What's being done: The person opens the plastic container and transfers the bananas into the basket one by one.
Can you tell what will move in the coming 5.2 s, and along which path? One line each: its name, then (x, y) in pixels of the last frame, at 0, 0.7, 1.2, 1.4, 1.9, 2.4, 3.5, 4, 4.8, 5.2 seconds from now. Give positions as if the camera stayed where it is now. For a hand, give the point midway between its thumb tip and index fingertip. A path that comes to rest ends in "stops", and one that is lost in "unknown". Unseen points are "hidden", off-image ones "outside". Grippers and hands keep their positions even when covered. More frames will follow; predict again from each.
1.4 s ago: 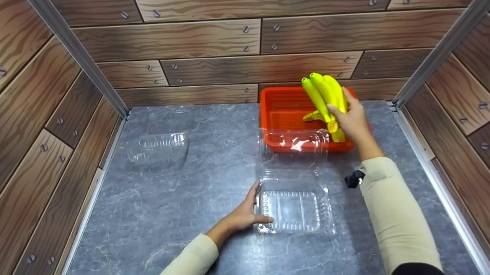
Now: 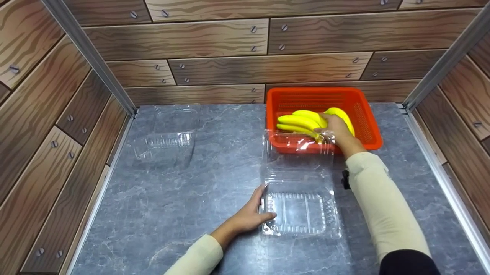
clear plastic clamshell container: (299, 189) (299, 189) (299, 189) (299, 189) (299, 189) (297, 188) (269, 184) (245, 177) (234, 160) (234, 155)
right hand: (322, 126) (324, 127) (342, 125) (352, 139) (338, 184) (332, 194) (305, 190) (282, 182) (269, 166) (268, 169)

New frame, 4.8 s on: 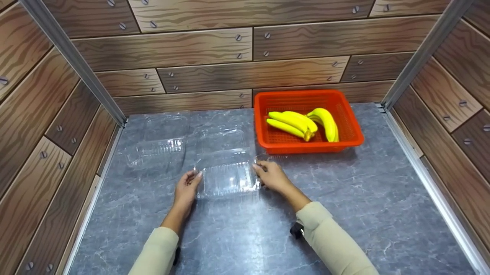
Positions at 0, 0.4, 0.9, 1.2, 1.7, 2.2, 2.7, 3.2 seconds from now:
clear plastic clamshell container: (225, 163) (225, 158) (224, 151) (222, 149) (224, 140) stops
left hand: (208, 174) (208, 170) (211, 170) (212, 169) (209, 161) (211, 163) (214, 164) (215, 167)
right hand: (260, 167) (259, 170) (255, 167) (252, 169) (250, 161) stops

